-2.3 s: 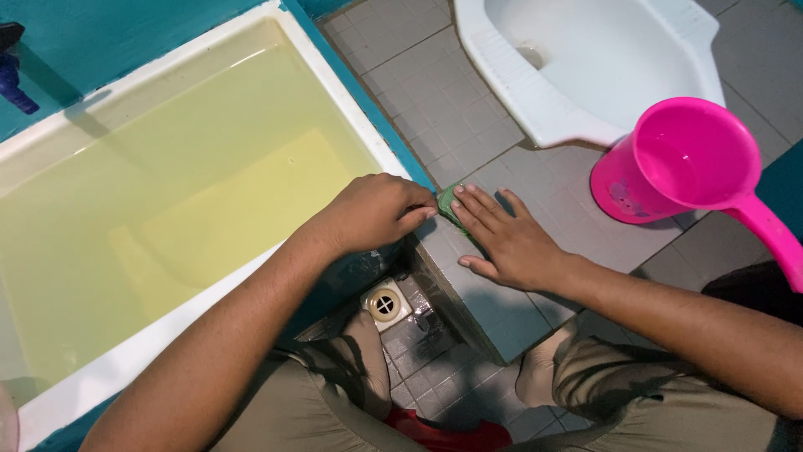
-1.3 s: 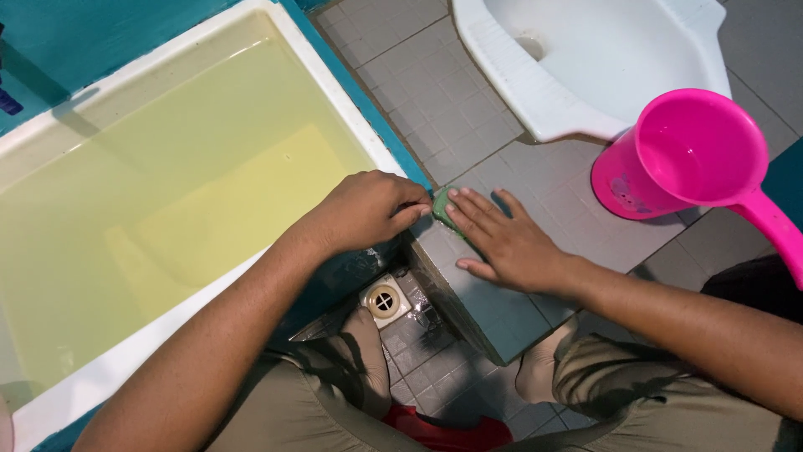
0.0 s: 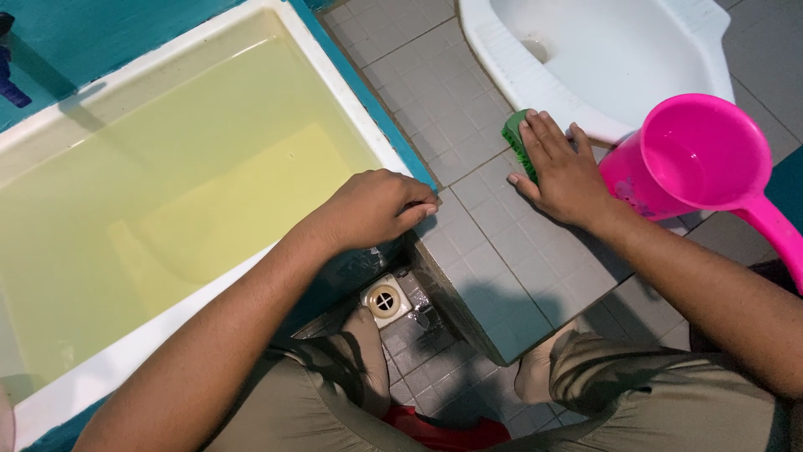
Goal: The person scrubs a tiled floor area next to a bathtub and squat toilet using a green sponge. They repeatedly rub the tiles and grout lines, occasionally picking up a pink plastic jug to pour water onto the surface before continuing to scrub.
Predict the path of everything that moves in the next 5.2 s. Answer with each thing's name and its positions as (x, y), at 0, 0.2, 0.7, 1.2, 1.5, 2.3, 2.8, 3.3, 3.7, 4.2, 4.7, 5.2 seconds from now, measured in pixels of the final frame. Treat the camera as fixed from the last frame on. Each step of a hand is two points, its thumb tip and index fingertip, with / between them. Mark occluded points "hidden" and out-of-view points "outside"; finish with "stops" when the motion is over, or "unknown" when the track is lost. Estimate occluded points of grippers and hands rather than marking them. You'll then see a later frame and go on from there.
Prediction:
green scrub brush: (521, 138) (516, 148) (477, 179) (492, 170) (455, 207) (465, 202) (521, 134) (463, 197) (520, 132) (454, 211) (519, 139) (459, 208)
right hand: (510, 175)/(521, 126) (501, 193)/(514, 139) (480, 227)/(473, 175) (482, 219)/(487, 161) (461, 257)/(450, 206) (467, 256)/(461, 200) (513, 172)/(521, 123) (467, 252)/(461, 197) (512, 176)/(521, 122) (461, 269)/(449, 212) (507, 181)/(519, 128) (472, 256)/(456, 209)

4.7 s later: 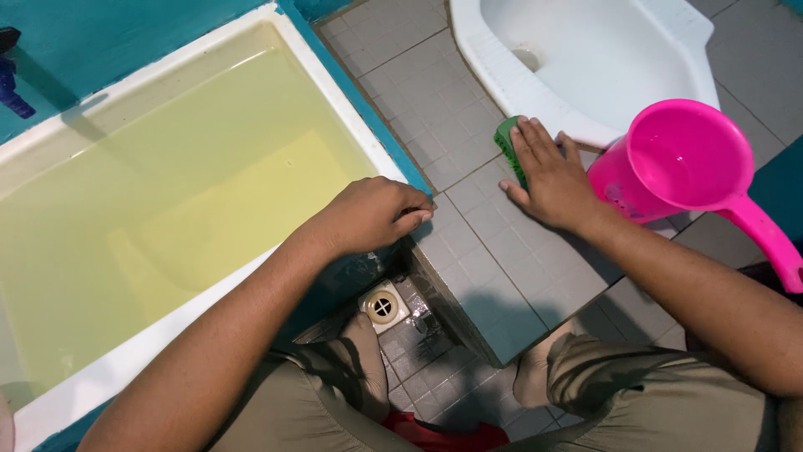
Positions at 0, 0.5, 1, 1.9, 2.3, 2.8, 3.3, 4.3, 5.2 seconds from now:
green scrub brush: (512, 143) (454, 211) (500, 156) (496, 165) (462, 195) (482, 176) (499, 153) (510, 141) (514, 143)
left hand: (424, 214)/(429, 213) (427, 210)/(429, 213) (429, 214)/(403, 229) (424, 223)/(398, 242) (427, 217)/(399, 236) (433, 205)/(406, 220) (421, 205)/(407, 214) (421, 207)/(413, 216) (422, 213)/(417, 223)
right hand: (501, 184)/(512, 133) (468, 258)/(451, 212) (488, 201)/(498, 146) (485, 210)/(493, 154) (467, 242)/(458, 192) (478, 226)/(478, 169) (496, 197)/(499, 143) (502, 182)/(511, 131) (504, 185)/(517, 132)

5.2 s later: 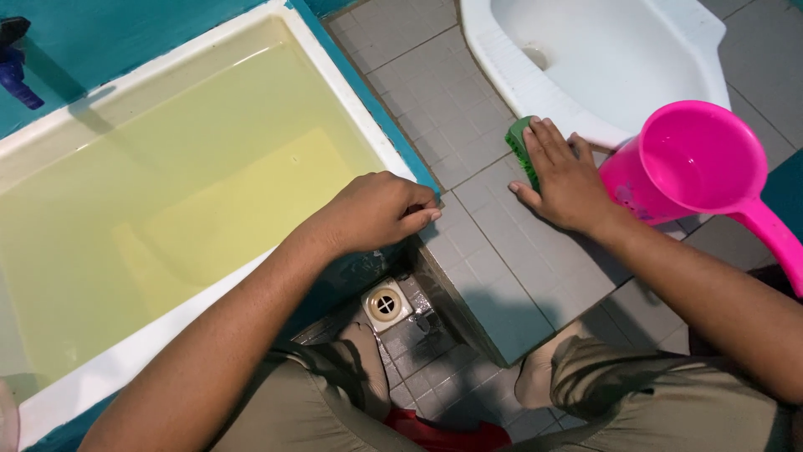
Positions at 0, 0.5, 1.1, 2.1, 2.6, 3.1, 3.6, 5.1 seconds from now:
green scrub brush: (522, 144) (468, 202) (494, 176) (459, 202) (523, 141) (459, 208) (521, 151) (501, 163)
right hand: (511, 187)/(525, 133) (473, 254)/(465, 200) (484, 228)/(493, 167) (454, 258)/(455, 198) (513, 181)/(526, 129) (463, 267)/(458, 208) (505, 193)/(524, 140) (498, 212)/(501, 155)

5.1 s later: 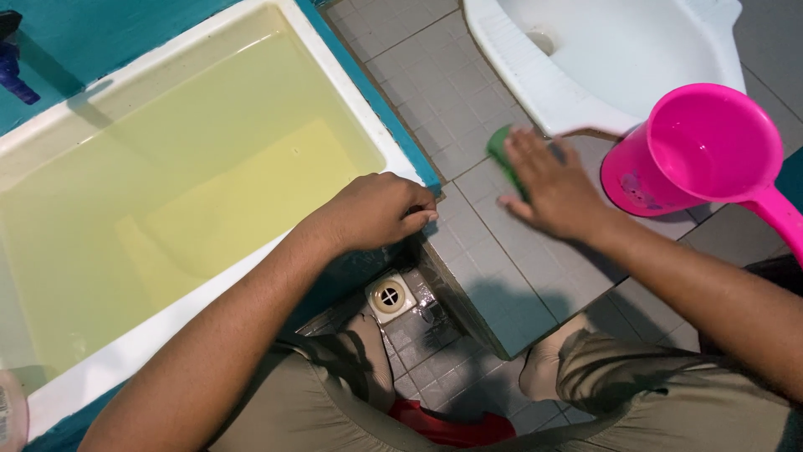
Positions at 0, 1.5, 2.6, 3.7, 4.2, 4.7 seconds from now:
green scrub brush: (504, 152) (456, 198) (480, 171) (525, 134) (454, 215) (526, 143)
right hand: (501, 202)/(505, 143) (458, 256)/(455, 195) (478, 223)/(478, 164) (514, 177)/(529, 123) (462, 275)/(452, 214) (509, 189)/(529, 130)

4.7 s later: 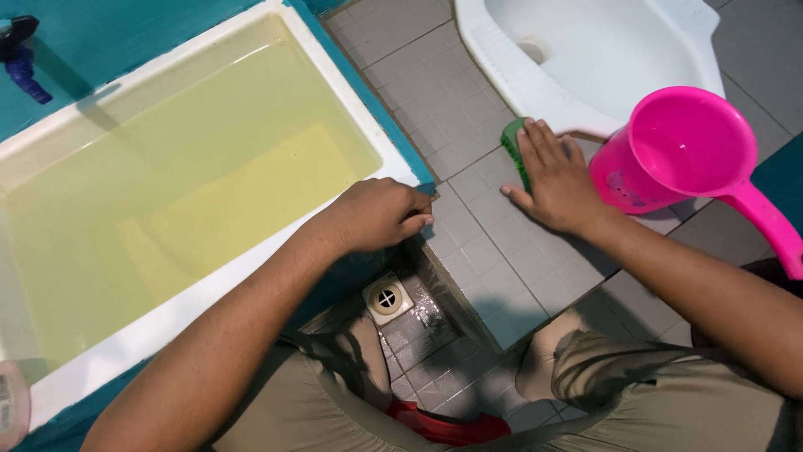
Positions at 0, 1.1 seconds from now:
green scrub brush: (517, 146) (496, 226)
left hand: (425, 217)/(417, 223) (481, 207)/(470, 211)
right hand: (502, 190)/(520, 134) (613, 188)/(625, 159)

